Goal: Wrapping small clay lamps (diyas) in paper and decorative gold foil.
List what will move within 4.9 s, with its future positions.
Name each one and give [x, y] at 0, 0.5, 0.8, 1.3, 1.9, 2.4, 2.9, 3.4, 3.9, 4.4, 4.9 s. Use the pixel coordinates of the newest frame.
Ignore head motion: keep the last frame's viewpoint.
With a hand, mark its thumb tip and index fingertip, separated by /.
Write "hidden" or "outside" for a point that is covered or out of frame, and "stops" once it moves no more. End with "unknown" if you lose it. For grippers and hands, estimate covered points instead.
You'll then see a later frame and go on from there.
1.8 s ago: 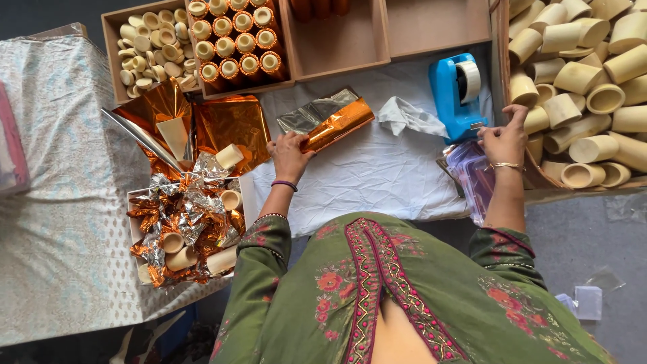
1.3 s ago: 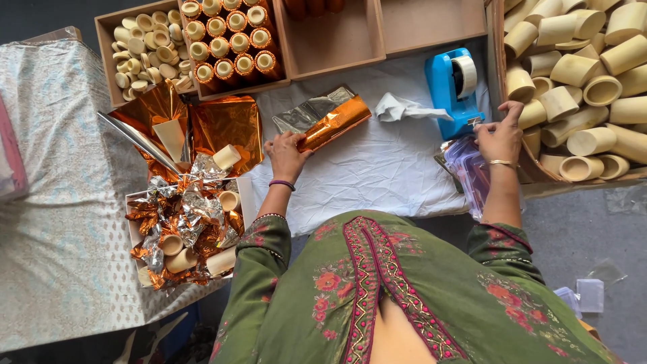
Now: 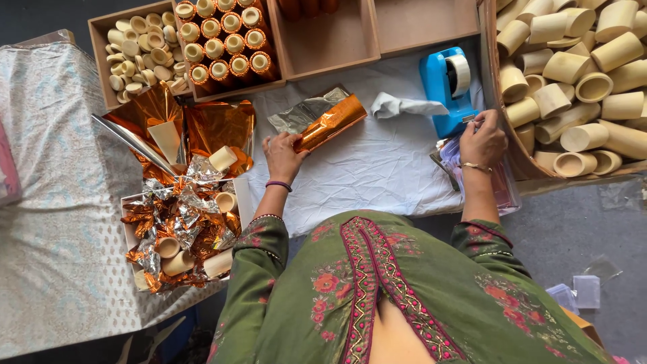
orange foil-wrapped tube: [328, 121] [328, 125] [327, 128] [324, 132] [325, 137] [323, 140] [319, 142] [320, 142] [319, 141] [319, 138] [312, 135]
left hand: [309, 152]/[301, 137] [310, 155]/[301, 140] [308, 160]/[300, 143] [304, 160]/[299, 150] [301, 159]/[297, 150] [303, 162]/[297, 148] [303, 161]/[293, 143] [304, 162]/[294, 143] [305, 160]/[297, 144] [305, 167]/[292, 147] [296, 154]/[288, 137]
right hand: [471, 123]/[480, 119] [474, 117]/[478, 116] [380, 132]/[380, 119] [315, 150]/[291, 129] [305, 148]/[304, 146] [305, 152]/[303, 150] [304, 149]/[301, 147] [304, 146]/[296, 138] [315, 162]/[303, 147] [316, 156]/[308, 140] [320, 151]/[308, 136]

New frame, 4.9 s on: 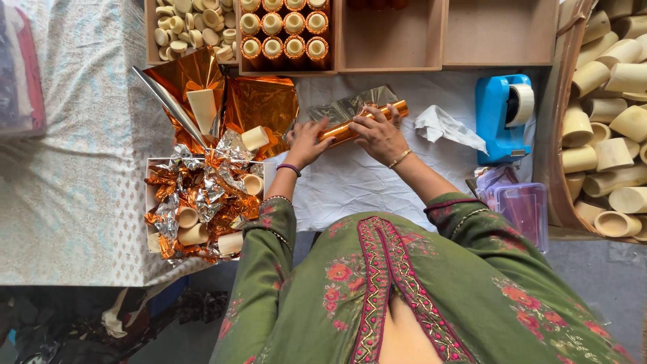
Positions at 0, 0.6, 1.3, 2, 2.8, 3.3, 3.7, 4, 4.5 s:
orange foil-wrapped tube: [354, 125] [355, 104] [358, 109] [350, 100] [346, 98] [346, 95] stops
left hand: [332, 141]/[328, 122] [329, 123]/[326, 107] [336, 137]/[328, 121] [327, 118]/[320, 111] [326, 119]/[316, 108] stops
right hand: [358, 143]/[350, 126] [349, 125]/[340, 104] [354, 125]/[348, 109] [351, 110]/[339, 98] [516, 122]/[518, 120] [527, 137]/[534, 138] [534, 138]/[535, 143] [528, 150]/[551, 142] [527, 152]/[546, 147]

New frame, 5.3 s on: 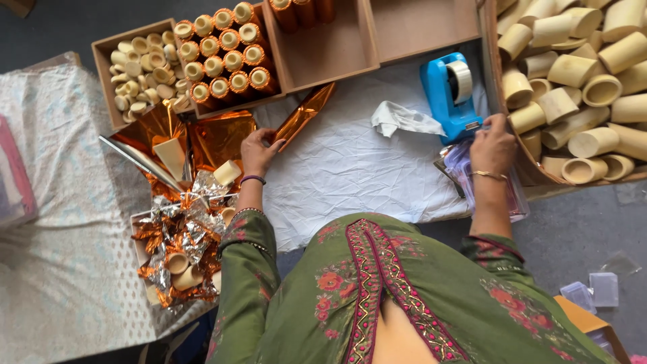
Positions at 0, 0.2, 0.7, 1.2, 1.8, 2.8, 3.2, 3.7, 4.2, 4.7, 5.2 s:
orange foil-wrapped tube: [300, 115] [298, 116] [298, 117] [295, 118] [295, 118] [299, 117] [295, 113] [306, 102] [309, 131] [318, 148] [323, 154]
left hand: [283, 137]/[273, 130] [282, 139]/[271, 134] [274, 141]/[272, 134] [277, 150]/[273, 135] [277, 149]/[266, 133] [281, 149]/[269, 136] [285, 147]/[270, 127] [306, 143]/[291, 127] [315, 156]/[297, 131] [317, 151]/[311, 139] [317, 149]/[314, 142]
right hand: [480, 131]/[488, 124] [456, 111]/[455, 109] [343, 142]/[341, 137] [295, 145]/[303, 119] [281, 138]/[296, 127] [287, 139]/[303, 140] [301, 145]/[314, 142] [322, 149]/[323, 133] [319, 150]/[318, 125] [326, 161]/[314, 136] [323, 142]/[322, 140]

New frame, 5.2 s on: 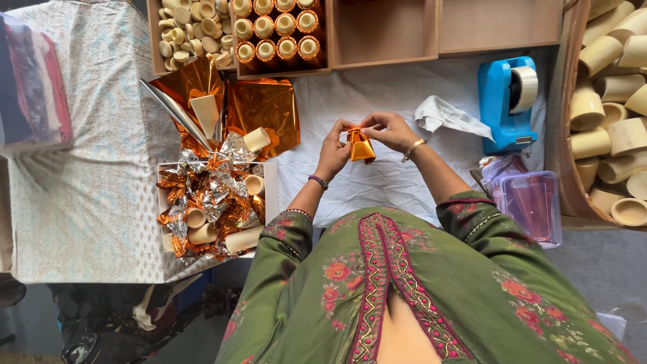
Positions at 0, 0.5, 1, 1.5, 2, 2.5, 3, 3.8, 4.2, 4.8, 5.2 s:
orange foil-wrapped tube: [360, 144] [358, 140] [357, 134] [359, 135] [357, 135] [342, 121] [350, 128] [356, 131] [358, 135] [362, 141] [363, 140]
left hand: [355, 138]/[353, 129] [353, 131]/[354, 126] [349, 134]/[355, 125] [350, 128]/[355, 124] [356, 132]/[359, 125] [327, 119]/[331, 106] [348, 126]/[354, 117] [342, 144]/[339, 127] [219, 157]/[215, 148] [196, 53]/[192, 37] [191, 56]/[187, 48]
right hand: [363, 132]/[362, 128] [361, 129]/[363, 123] [361, 128]/[364, 122] [362, 136]/[364, 125] [362, 136]/[354, 126] [370, 126]/[367, 110] [354, 137]/[352, 114] [361, 128]/[364, 118] [364, 134]/[368, 123] [369, 142]/[364, 129] [369, 143]/[365, 131]

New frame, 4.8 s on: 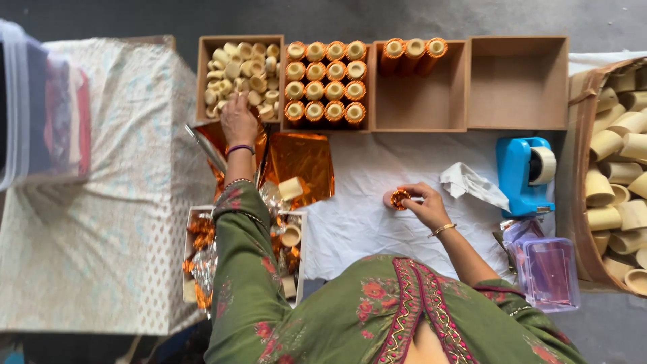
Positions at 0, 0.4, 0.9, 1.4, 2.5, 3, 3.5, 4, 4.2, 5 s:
orange foil-wrapped tube: [397, 199] [400, 198] [402, 194] [411, 187] [405, 188] [403, 192] [402, 188] [412, 185] [445, 137] [459, 47]
small cream round cap: hidden hidden hidden [415, 192] [406, 187] [405, 189] [403, 186] [414, 183] [458, 130] [463, 42]
left hand: [245, 107]/[245, 93] [236, 109]/[234, 102] [274, 91]/[277, 93] [408, 196]/[406, 188] [397, 183]/[400, 178] [396, 184]/[400, 178] [397, 187]/[398, 178] [379, 183]/[374, 172] [361, 200]/[355, 184] [363, 206]/[357, 188]
right hand: [404, 200]/[399, 189] [406, 202]/[401, 191] [406, 196]/[404, 186] [409, 188]/[404, 178] [405, 188]/[399, 179] [401, 188]/[398, 180] [399, 199]/[399, 177] [401, 193]/[409, 172] [440, 141]/[451, 120] [461, 54]/[458, 32]

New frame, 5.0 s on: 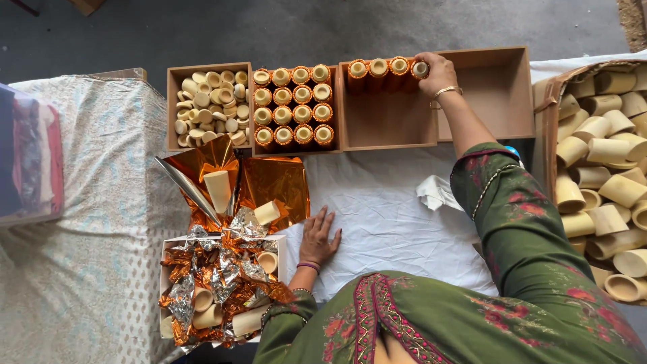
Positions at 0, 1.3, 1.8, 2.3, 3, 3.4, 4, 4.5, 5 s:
orange foil-wrapped tube: [418, 73] [429, 93] stops
small cream round cap: [421, 69] [434, 84] stops
bare cream cylinder: hidden hidden hidden [445, 209] [360, 221] [371, 214] [379, 250] [368, 242] [359, 236]
white wiping cloth: [436, 193] [436, 193] [436, 193] [436, 193] [417, 207] [399, 236] [381, 235] [367, 234] [396, 244]
left hand: [339, 230]/[332, 213] [341, 226]/[340, 214] [391, 248]/[400, 240] [382, 244]/[373, 224] [352, 221]/[349, 216] [348, 216]/[358, 217] [365, 236]/[366, 236] [357, 225]/[358, 227] [344, 218]/[355, 221]
right hand: [422, 78]/[417, 59] outside outside [443, 230]/[450, 202] [425, 220]/[418, 212] [377, 259]/[362, 246] [374, 272]/[368, 240] [372, 255]/[365, 228] [375, 261]/[363, 250]

